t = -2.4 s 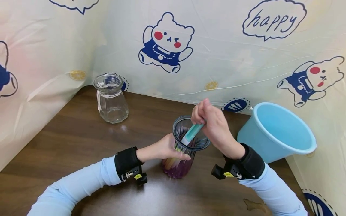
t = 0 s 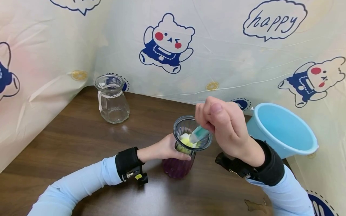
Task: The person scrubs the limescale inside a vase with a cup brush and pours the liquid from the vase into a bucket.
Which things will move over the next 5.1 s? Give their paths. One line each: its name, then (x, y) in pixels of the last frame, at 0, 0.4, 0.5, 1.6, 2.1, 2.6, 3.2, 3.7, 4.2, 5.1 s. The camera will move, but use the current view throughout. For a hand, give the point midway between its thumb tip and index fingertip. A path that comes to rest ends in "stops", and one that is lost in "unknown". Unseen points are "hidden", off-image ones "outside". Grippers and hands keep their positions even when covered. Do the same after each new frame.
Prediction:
cup brush with teal handle and yellow sponge head: (196, 136) (196, 136) (194, 139) (197, 129) (196, 122) (189, 139) (196, 127) (199, 124) (190, 140) (204, 125)
right hand: (207, 120) (204, 117) (198, 119) (204, 98) (198, 79) (184, 103) (202, 83) (214, 78) (198, 105) (228, 82)

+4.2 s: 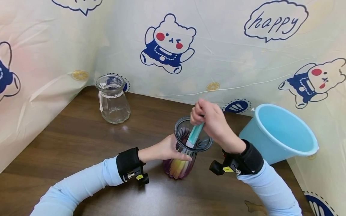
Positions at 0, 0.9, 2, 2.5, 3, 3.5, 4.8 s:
cup brush with teal handle and yellow sponge head: (191, 141) (205, 126) (193, 137) (206, 127) (187, 139) (190, 137) (190, 141)
right hand: (199, 106) (230, 83) (212, 101) (239, 85) (200, 107) (209, 104) (192, 121)

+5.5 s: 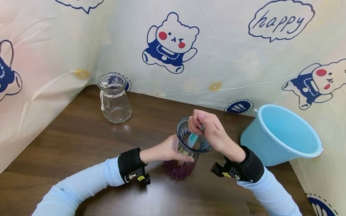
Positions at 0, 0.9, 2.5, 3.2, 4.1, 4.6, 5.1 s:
cup brush with teal handle and yellow sponge head: (192, 141) (199, 135) (200, 127) (197, 138) (203, 127) (207, 124) (195, 142)
right hand: (195, 121) (211, 113) (210, 87) (199, 97) (216, 84) (222, 80) (200, 107)

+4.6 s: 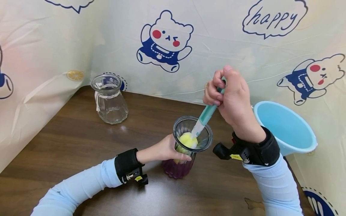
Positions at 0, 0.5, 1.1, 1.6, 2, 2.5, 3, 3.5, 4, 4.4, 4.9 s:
cup brush with teal handle and yellow sponge head: (201, 123) (191, 142) (194, 140) (205, 126) (200, 132) (187, 141) (206, 129) (206, 131) (193, 139) (189, 140) (189, 141)
right hand: (216, 79) (195, 107) (208, 102) (232, 88) (223, 98) (197, 117) (234, 101) (241, 105) (210, 116) (193, 122) (189, 121)

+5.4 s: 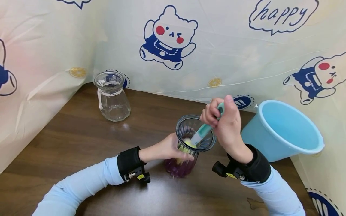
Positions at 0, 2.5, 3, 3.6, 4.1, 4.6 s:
cup brush with teal handle and yellow sponge head: (198, 136) hidden hidden (260, 127) (257, 145) (261, 160)

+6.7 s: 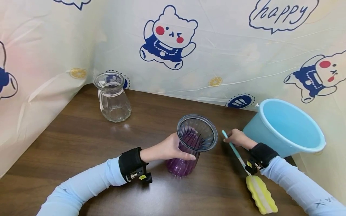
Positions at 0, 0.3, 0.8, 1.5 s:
right hand: (221, 142) (218, 144) (221, 142) (230, 126)

